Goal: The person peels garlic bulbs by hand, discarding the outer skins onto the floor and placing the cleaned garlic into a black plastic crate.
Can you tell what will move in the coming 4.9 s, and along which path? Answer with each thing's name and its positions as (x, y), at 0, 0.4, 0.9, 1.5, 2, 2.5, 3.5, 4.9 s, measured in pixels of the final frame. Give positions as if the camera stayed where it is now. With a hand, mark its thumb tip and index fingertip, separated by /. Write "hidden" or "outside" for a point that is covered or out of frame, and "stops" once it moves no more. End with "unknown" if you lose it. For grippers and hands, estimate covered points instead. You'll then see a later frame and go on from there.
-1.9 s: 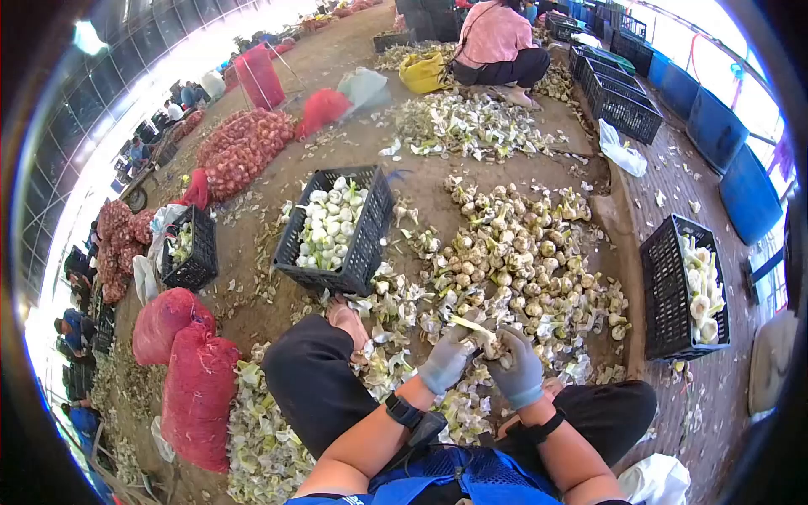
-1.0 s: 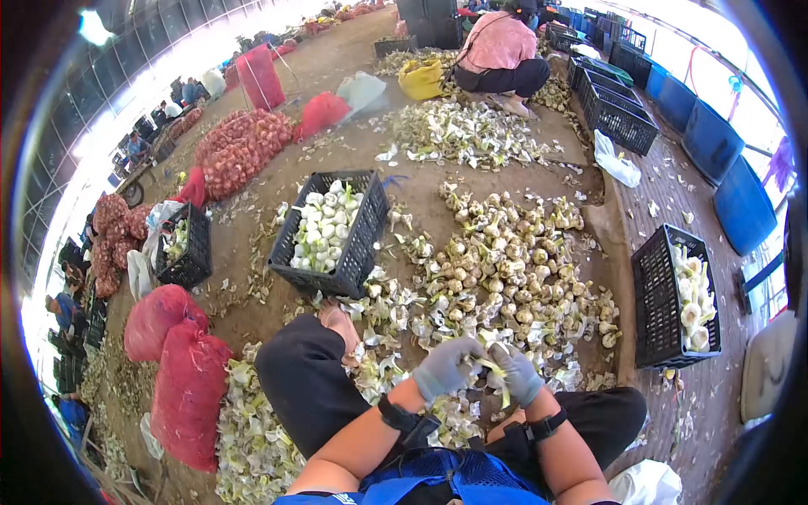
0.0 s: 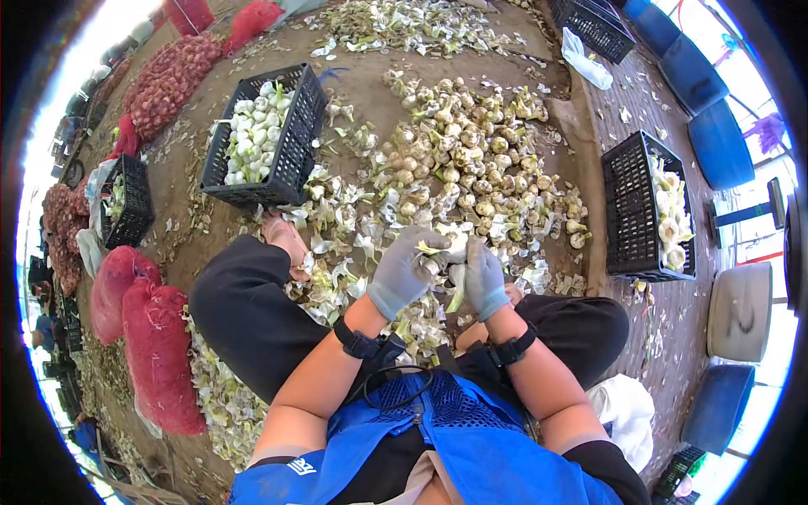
garlic bulb with long stalk: (454, 247) (402, 225) hidden hidden hidden hidden hidden hidden
small peeled garlic bulb with green stem: (457, 275) (477, 256) (439, 274) hidden hidden hidden (441, 255) (452, 283)
garlic bulb with pale stem: hidden hidden hidden hidden hidden (338, 179) (444, 221) (440, 256)
left hand: (445, 262)/(446, 242) (380, 239)/(398, 231) (125, 182)/(128, 181) (323, 243)/(314, 234) (398, 273)/(405, 245) (352, 194)/(349, 183) (411, 204)/(416, 180) (388, 257)/(395, 226)
right hand: (471, 239)/(454, 248) (487, 225)/(470, 228) (436, 244)/(424, 240) (404, 311)/(399, 295) (409, 302)/(407, 291) (409, 300)/(408, 289) (439, 225)/(434, 217) (455, 248)/(432, 259)

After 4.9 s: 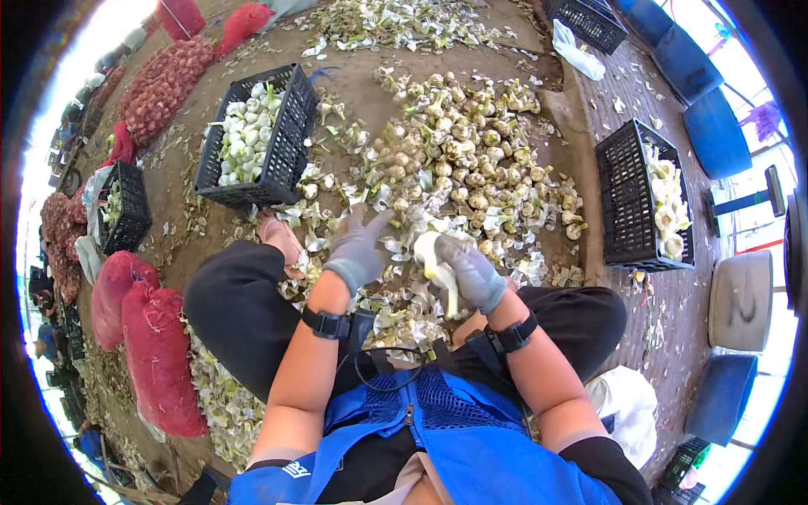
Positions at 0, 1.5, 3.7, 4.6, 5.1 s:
small peeled garlic bulb with green stem: (441, 274) (447, 254) hidden (447, 193) (434, 210)
garlic bulb with pale stem: (428, 247) (430, 238) (398, 216) (356, 216) (364, 221)
left hand: (378, 251)/(384, 220) (404, 223)/(412, 215) (401, 231)/(389, 217) (337, 236)/(339, 226) (344, 239)/(354, 225)
right hand: (442, 238)/(421, 251) (427, 254)/(438, 221) (437, 227)/(427, 218) (411, 208)/(413, 196) (386, 228)/(389, 208)

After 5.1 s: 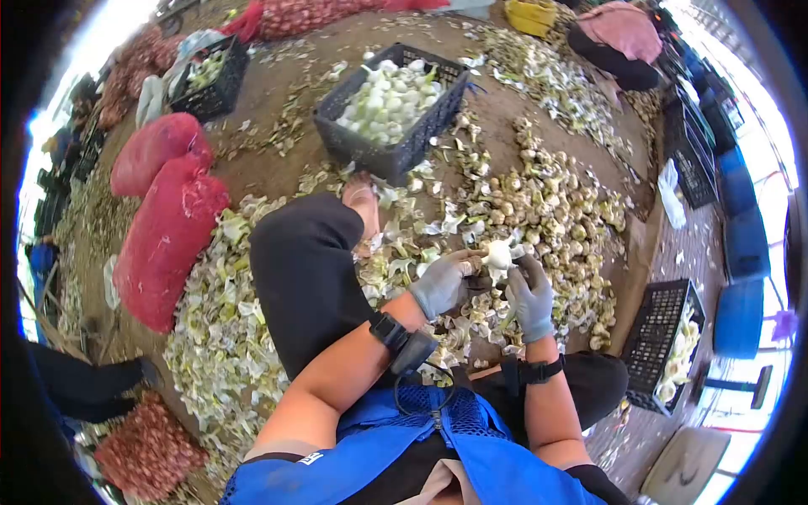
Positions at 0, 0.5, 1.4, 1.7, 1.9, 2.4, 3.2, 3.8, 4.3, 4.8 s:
small peeled garlic bulb with green stem: (543, 278) (532, 291) (528, 288) (527, 288) (526, 287) hidden hidden hidden hidden hidden
garlic bulb with pale stem: (497, 256) (506, 261) (501, 262) (497, 260) (507, 271) (498, 242) hidden hidden hidden hidden
left hand: (478, 263)/(491, 256) (485, 264)/(494, 256) (482, 266)/(487, 259) (479, 266)/(483, 260) (494, 277)/(499, 271) (479, 246)/(488, 242) (464, 135)/(464, 102) (467, 169)/(481, 142) (484, 193)/(498, 178) (504, 192)/(520, 176)
right hand: (511, 272)/(517, 257) (553, 270)/(535, 265) (507, 280)/(513, 272) (510, 282)/(511, 280) (537, 270)/(539, 258) (506, 294)/(499, 282) (457, 320)/(471, 317) (468, 269)/(477, 262) (472, 266)/(465, 258) (498, 292)/(500, 285)

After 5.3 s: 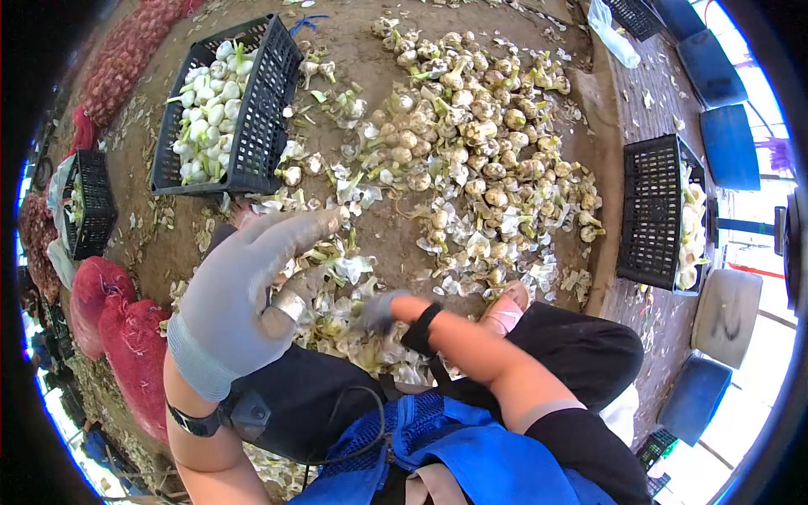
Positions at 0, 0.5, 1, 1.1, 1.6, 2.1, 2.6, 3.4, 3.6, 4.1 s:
garlic bulb with short stem: hidden (453, 146) (397, 212) (385, 254) (459, 301) (467, 284) (463, 286) (457, 318) (440, 296) (466, 292)
left hand: (303, 279)/(318, 223) (290, 274)/(318, 204) (322, 283)/(335, 225) (351, 296)/(364, 245) (436, 305)/(446, 281) (452, 285)/(445, 240) (444, 288)/(438, 237) (425, 299)/(433, 288) (410, 280)/(418, 268) (422, 312)/(440, 299)
right hand: (357, 332)/(353, 319) (442, 151)/(453, 141) (398, 234)/(403, 197) (381, 274)/(382, 224) (475, 314)/(476, 272) (467, 315)/(478, 313) (461, 313)/(479, 315) (481, 306)/(455, 269) (477, 320)/(456, 282) (492, 280)/(488, 264)

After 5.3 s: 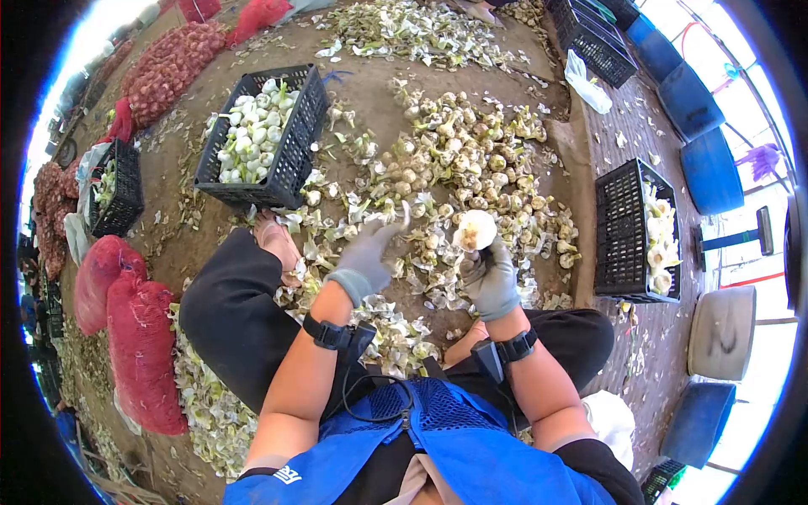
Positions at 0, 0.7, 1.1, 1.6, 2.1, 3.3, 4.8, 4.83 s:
garlic bulb with short stem: (475, 230) (434, 271) hidden hidden hidden hidden (451, 322) (450, 329)
large round garlic bulb: hidden hidden hidden hidden (476, 218) (439, 266) (421, 287) (422, 297)
left hand: (392, 256)/(397, 230) (413, 274)/(423, 250) (403, 295)/(410, 278) (414, 293)/(419, 276) (413, 283)/(412, 248) (423, 258)/(429, 231) (397, 263)/(398, 242) (388, 254)/(389, 236)
right hand: (497, 235)/(479, 226) (447, 254)/(439, 251) (437, 276)/(441, 272) (469, 233)/(472, 217) (469, 215)/(477, 215) (429, 280)/(453, 253) (430, 288)/(419, 286) (431, 295)/(415, 296)

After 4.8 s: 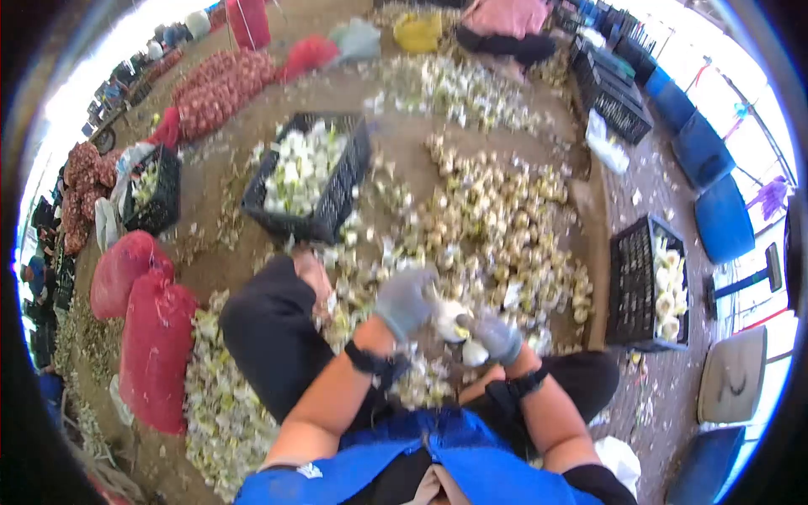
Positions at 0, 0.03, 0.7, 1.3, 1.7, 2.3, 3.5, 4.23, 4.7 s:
garlic bulb with short stem: (475, 352) (473, 358) (468, 337) (483, 328) (493, 322) (505, 319) (493, 329) (658, 259) (536, 321)
large round garlic bulb: (451, 321) (451, 329) (457, 291) (458, 292) (441, 272) (446, 287) (454, 291) (672, 245) hidden
left hand: (432, 298)/(434, 281) (424, 290)/(426, 275) (443, 302)/(446, 286) (445, 311)/(453, 302) (418, 277)/(425, 264) (427, 290)/(447, 282) (433, 296)/(445, 279) (469, 328)/(481, 306) (477, 334)/(482, 315)
right hand: (459, 321)/(448, 320) (460, 326)/(445, 328) (470, 306)/(462, 302) (476, 303)/(479, 306) (497, 285)/(495, 284) (515, 287)/(509, 280) (494, 295)/(485, 288) (679, 251)/(662, 244) (547, 301)/(540, 306)

